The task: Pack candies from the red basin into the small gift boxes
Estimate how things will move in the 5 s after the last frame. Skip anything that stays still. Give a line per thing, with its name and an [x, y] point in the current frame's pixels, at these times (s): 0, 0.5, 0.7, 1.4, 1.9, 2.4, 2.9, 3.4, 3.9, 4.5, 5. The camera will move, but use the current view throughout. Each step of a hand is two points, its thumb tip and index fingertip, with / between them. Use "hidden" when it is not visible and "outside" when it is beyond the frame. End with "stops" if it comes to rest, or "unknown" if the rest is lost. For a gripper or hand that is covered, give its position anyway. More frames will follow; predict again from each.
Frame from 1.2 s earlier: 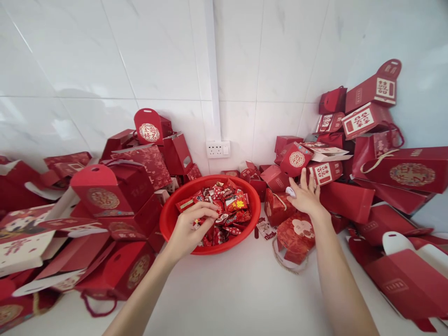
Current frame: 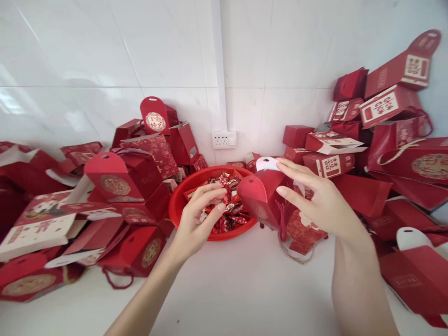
small red gift box with cord handle: [266, 196] [250, 252] [251, 256] [239, 280] [245, 283] [237, 298] [231, 281] [233, 281] [232, 276] stops
left hand: [222, 204]/[228, 196] [236, 238]/[238, 243] [211, 257]/[238, 243] [209, 271]/[231, 261] [231, 253]/[212, 285] [202, 332]/[216, 276] [203, 304]/[205, 265] [206, 289]/[202, 262] [208, 221]/[207, 220] [209, 226]/[209, 222] [208, 208]/[207, 205]
right hand: [278, 188]/[273, 162] [256, 244]/[238, 216] [262, 236]/[246, 216] [258, 252]/[240, 247] [266, 239]/[257, 244] [253, 311]/[254, 272] [259, 256]/[258, 248] [248, 284]/[242, 248] [229, 207]/[235, 185] [224, 229]/[207, 205] [212, 204]/[210, 182]

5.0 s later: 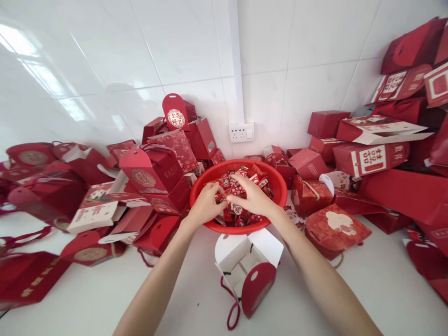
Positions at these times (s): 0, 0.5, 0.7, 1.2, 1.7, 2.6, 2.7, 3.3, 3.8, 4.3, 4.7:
bunch of red wrapped candies: hidden hidden hidden hidden hidden hidden hidden hidden [247, 185] [253, 174] [252, 173]
left hand: [225, 202]/[224, 199] [253, 216]/[251, 210] [238, 207]/[235, 203] [232, 189]/[228, 185] [249, 197]/[253, 186] [245, 201]/[238, 198] [245, 201]/[243, 198] [249, 201]/[245, 202] [249, 195]/[252, 193] [253, 177]/[252, 175] [254, 177]/[253, 180]
right hand: [229, 198]/[227, 175] [268, 168]/[270, 167] [267, 169]/[270, 168] [265, 169]/[268, 169] [266, 170]/[270, 168] [267, 171]/[270, 168] [267, 171]/[270, 168] [266, 171]/[269, 168] [264, 172]/[267, 169] [255, 178]/[257, 173] [253, 174]/[255, 171]

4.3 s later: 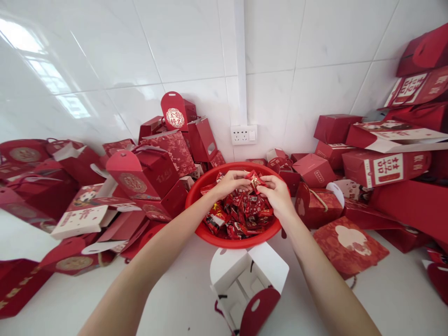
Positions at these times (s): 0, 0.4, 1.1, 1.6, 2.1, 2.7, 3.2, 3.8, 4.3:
right hand: [257, 186]/[259, 179] [255, 182]/[257, 178] [252, 182]/[256, 180] [251, 183]/[252, 183] [253, 180]/[256, 180] [256, 178]/[259, 181] stops

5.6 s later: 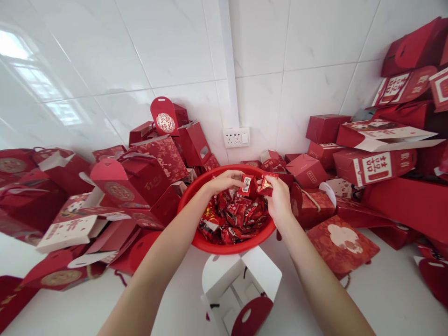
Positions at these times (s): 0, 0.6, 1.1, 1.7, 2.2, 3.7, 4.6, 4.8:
left hand: [248, 188]/[248, 183] [250, 178]/[249, 172] [250, 178]/[249, 174] [254, 173]/[255, 177] [251, 203]/[249, 202] [241, 202]/[243, 202] [243, 192]/[250, 185] [243, 192]/[249, 185]

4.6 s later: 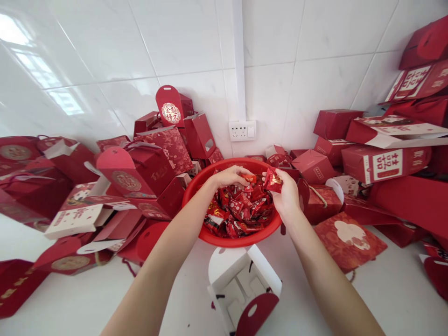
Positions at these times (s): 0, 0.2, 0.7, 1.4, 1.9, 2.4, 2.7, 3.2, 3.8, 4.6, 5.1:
left hand: [248, 186]/[256, 179] [249, 186]/[255, 179] [246, 188]/[255, 182] [254, 201]/[260, 200] [250, 202]/[260, 197] [247, 188]/[260, 182] [246, 187]/[259, 177] [250, 187]/[254, 181] [244, 190]/[251, 184] [250, 181]/[244, 182] [266, 190]/[262, 191]

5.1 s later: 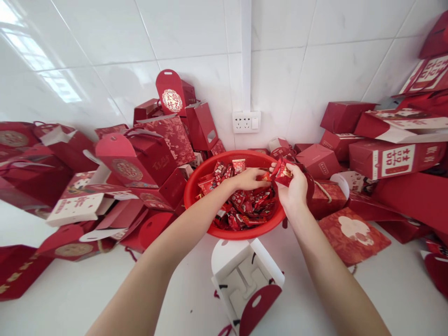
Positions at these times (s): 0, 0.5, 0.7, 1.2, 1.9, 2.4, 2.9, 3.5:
bunch of red wrapped candies: [282, 173] [281, 173] [281, 173] [281, 173] [273, 176] [269, 176] [273, 176] [276, 175]
shiny red wrapped candy: hidden hidden hidden hidden [252, 160] [255, 165] [259, 172] [259, 160]
left hand: [268, 183]/[265, 184] [245, 184]/[243, 177] [260, 189]/[260, 188] [261, 193]/[258, 191] [255, 164]/[256, 166] [262, 172]/[262, 171] [262, 166]/[259, 166] [257, 158]/[252, 160]
right hand: [285, 164]/[283, 162] [285, 165]/[282, 162] [284, 164]/[282, 163] [284, 164]/[283, 163] [271, 167]/[274, 167] [267, 169]/[269, 167] [268, 168]/[273, 165] [273, 166]/[278, 165]

